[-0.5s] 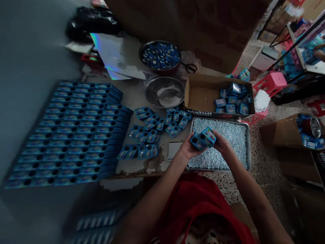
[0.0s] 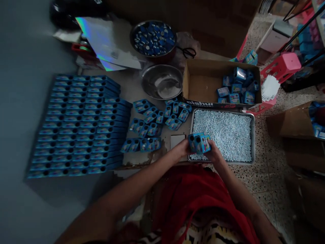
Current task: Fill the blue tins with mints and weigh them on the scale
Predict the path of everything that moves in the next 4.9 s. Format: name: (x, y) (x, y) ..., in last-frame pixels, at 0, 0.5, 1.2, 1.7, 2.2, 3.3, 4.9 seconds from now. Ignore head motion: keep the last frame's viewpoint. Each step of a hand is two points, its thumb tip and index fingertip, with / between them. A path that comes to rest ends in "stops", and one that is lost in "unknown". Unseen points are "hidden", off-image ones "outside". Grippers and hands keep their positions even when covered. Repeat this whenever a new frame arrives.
blue mint tin: (197, 136) (195, 137) (214, 139) (211, 136) (213, 135) (205, 138) (206, 139)
blue mint tin: (204, 143) (203, 139) (216, 132) (214, 130) (214, 129) (206, 131) (204, 134)

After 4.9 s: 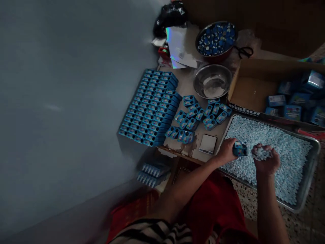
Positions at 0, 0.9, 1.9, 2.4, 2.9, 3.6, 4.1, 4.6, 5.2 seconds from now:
blue mint tin: (239, 152) (245, 143) (243, 151) (246, 152) (247, 150) (225, 150) (207, 133) (188, 115) hidden
blue mint tin: (240, 146) (244, 137) (243, 144) (246, 144) (248, 143) (223, 143) (205, 127) (184, 110) hidden
blue mint tin: (312, 81) (312, 81) (312, 81) (312, 81) (312, 81) (312, 81) (312, 81) (310, 83) outside
left hand: (237, 157)/(239, 144) (246, 151)/(244, 136) (240, 154)/(243, 142) (248, 157)/(247, 141) (252, 156)/(247, 140) (229, 160)/(223, 140) unknown
right hand: (274, 150)/(265, 150) (291, 155)/(271, 147) (279, 150)/(269, 154) (277, 151)/(273, 153) (275, 151)/(271, 155) (264, 159)/(265, 158) (259, 147)/(257, 143) (301, 93)/(317, 86) outside

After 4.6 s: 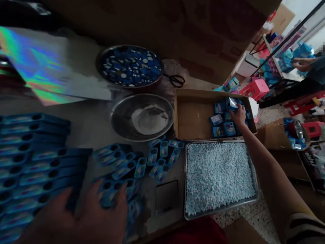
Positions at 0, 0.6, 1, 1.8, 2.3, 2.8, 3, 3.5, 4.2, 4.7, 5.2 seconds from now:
blue mint tin: (216, 120) (216, 120) (213, 141) (214, 198) (196, 186) (196, 191) (199, 191) (229, 180) (217, 177) (214, 175) (213, 177)
blue mint tin: (233, 104) (246, 109) (237, 144) (217, 186) (194, 177) (195, 181) (199, 180) (230, 172) (218, 170) (215, 168) (214, 170)
left hand: (123, 196)/(99, 179) (219, 125)/(216, 114) (215, 154)/(213, 133) (219, 195)/(213, 185) (201, 185)/(192, 179) (199, 190)/(192, 180) (204, 190)/(197, 177) (229, 187)/(225, 168) (217, 181)/(219, 166) (214, 179)/(214, 164) (213, 184)/(212, 168)
right hand: (230, 112)/(236, 105) (245, 116)/(247, 112) (238, 147)/(239, 140) (222, 189)/(220, 177) (207, 174)/(203, 170) (203, 172)/(202, 168) (227, 167)/(222, 163) (234, 163)/(230, 164) (253, 166)/(242, 167) (251, 175)/(240, 178) (230, 172)/(229, 169)

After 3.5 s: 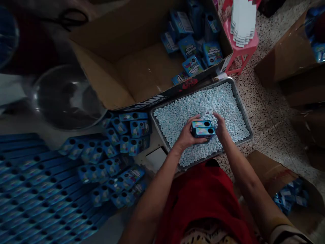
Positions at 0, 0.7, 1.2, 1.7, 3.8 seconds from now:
blue mint tin: (204, 132) (192, 133) (189, 131) (192, 133) (177, 138)
blue mint tin: (202, 124) (189, 126) (185, 124) (190, 126) (174, 132)
left hand: (205, 139)/(200, 120) (194, 136)/(190, 121) (190, 135)/(185, 120) (193, 140)/(191, 124) (182, 143)/(177, 127)
right hand: (213, 112)/(210, 113) (218, 107)/(204, 114) (217, 121)/(207, 128) (211, 123)/(211, 119) (195, 113)/(191, 122)

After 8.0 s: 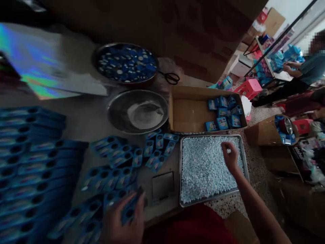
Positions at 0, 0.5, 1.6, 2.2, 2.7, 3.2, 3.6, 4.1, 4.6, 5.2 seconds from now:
blue mint tin: (211, 126) (211, 126) (212, 157) (211, 172) (200, 191) (192, 172) (201, 167) (218, 168) (205, 170) (208, 167)
blue mint tin: (222, 123) (222, 123) (214, 172) (214, 178) (200, 187) (183, 164) (194, 159) (210, 160) (199, 164) (202, 161)
right hand: (222, 145)/(220, 146) (216, 116)/(221, 113) (218, 166)/(215, 167) (212, 176)/(209, 162) (201, 179)/(204, 176) (201, 153)/(201, 150) (228, 153)/(223, 148) (225, 153)/(223, 155) (227, 157)/(223, 158) (237, 155)/(226, 160)

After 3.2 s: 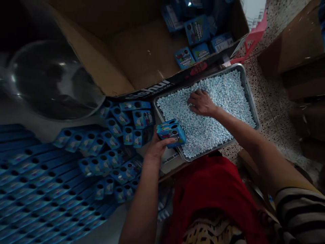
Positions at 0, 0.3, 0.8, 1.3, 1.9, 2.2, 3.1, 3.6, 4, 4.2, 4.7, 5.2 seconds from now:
blue mint tin: (174, 136) (183, 128) (207, 124) (193, 128) (193, 126) (193, 124) (185, 131) (192, 129) (180, 132) (177, 132) (187, 138) (184, 130)
blue mint tin: (167, 128) (177, 119) (198, 115) (189, 122) (188, 119) (185, 119) (182, 124) (187, 121) (177, 126) (175, 126) (182, 129) (180, 122)
left hand: (176, 139)/(170, 129) (185, 132)/(178, 118) (205, 132)/(198, 111) (195, 133)/(190, 119) (197, 130)/(189, 116) (194, 128)/(183, 114) (189, 135)/(183, 120) (195, 131)/(185, 116) (184, 137)/(175, 122) (179, 136)/(171, 123) (187, 139)/(183, 125) (188, 132)/(174, 118)
right hand: (188, 109)/(188, 105) (222, 98)/(217, 93) (219, 99)/(218, 103) (215, 105)/(209, 109) (223, 99)/(206, 112) (227, 112)/(210, 115) (213, 108)/(202, 118) (210, 125)/(187, 119) (189, 104)/(195, 95) (189, 107)/(193, 106) (200, 115)/(191, 126) (206, 113)/(210, 106)

